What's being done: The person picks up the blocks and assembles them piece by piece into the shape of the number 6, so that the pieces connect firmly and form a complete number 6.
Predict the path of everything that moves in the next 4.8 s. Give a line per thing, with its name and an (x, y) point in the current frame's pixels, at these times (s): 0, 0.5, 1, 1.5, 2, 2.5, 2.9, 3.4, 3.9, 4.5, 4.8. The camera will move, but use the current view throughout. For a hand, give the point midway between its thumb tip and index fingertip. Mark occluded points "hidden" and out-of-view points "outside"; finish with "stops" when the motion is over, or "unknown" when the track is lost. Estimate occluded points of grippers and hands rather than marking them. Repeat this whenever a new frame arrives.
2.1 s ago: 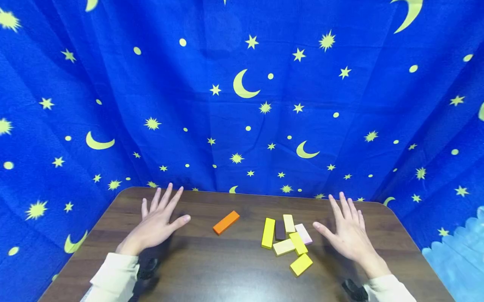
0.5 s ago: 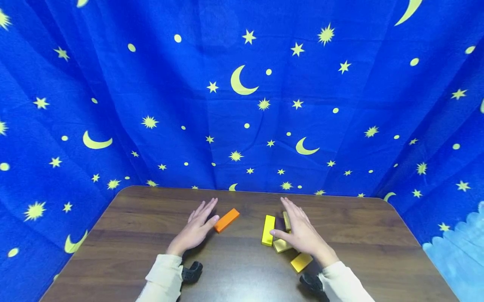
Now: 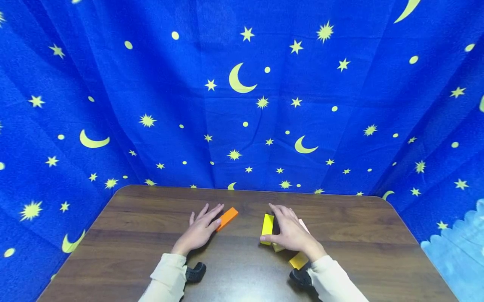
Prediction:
long bright yellow block: (267, 228) (267, 228) (267, 229) (266, 228) (264, 227) (261, 221) (258, 215) (256, 210) (253, 205) (249, 203) (249, 202)
right hand: (263, 221) (263, 228) (264, 231) (264, 230) (261, 228) (258, 222) (256, 217) (253, 211) (251, 205) (246, 203) (247, 203)

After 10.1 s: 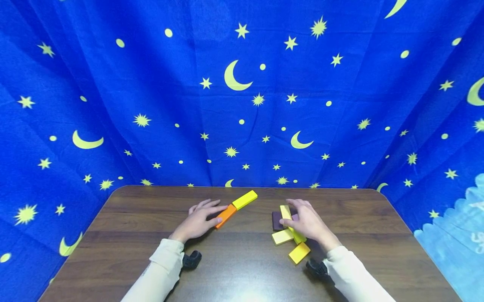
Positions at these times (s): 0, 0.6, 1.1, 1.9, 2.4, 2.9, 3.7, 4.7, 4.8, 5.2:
dark purple block: (277, 221) (277, 221) (276, 219) (272, 221) (271, 219) (265, 220) (245, 226) (226, 238) (224, 239) (221, 242)
right hand: (282, 210) (275, 219) (274, 222) (269, 223) (269, 220) (261, 222) (242, 228) (221, 238) stops

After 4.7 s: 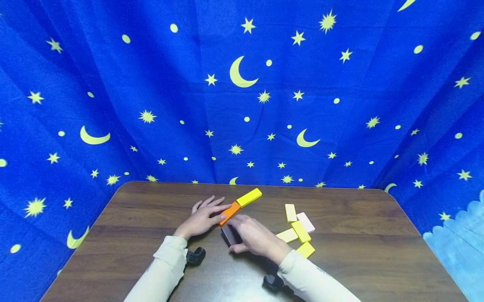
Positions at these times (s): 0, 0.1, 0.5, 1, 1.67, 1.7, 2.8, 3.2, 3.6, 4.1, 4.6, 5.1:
right hand: (225, 235) (224, 236) (223, 238) (221, 239) (222, 237) (222, 237) (224, 236) (234, 230) (248, 220) (266, 210) (282, 203) (289, 203)

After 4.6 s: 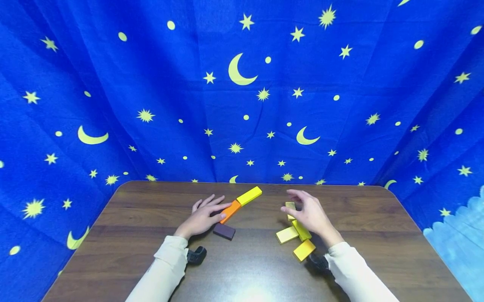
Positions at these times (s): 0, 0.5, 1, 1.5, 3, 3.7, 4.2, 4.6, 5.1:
pale yellow block: (290, 209) (290, 209) (290, 209) (291, 210) (286, 209) (279, 215) (272, 220) (265, 225) (258, 231)
right hand: (283, 201) (289, 201) (288, 208) (288, 211) (283, 210) (275, 216) (268, 221) (261, 227) (254, 233)

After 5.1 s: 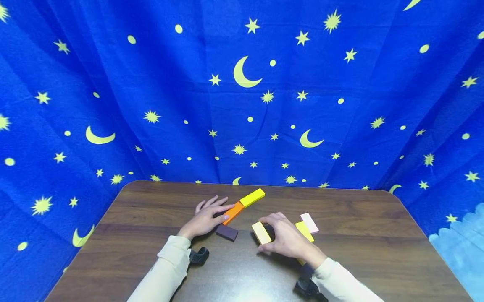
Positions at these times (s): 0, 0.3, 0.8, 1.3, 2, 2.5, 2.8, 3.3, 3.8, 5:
pale yellow block: (261, 233) (258, 236) (254, 239) (250, 241) (247, 242) stops
right hand: (257, 235) (253, 238) (249, 241) (245, 244) (243, 245) (242, 245) (242, 245) (243, 244) (243, 244) (258, 231)

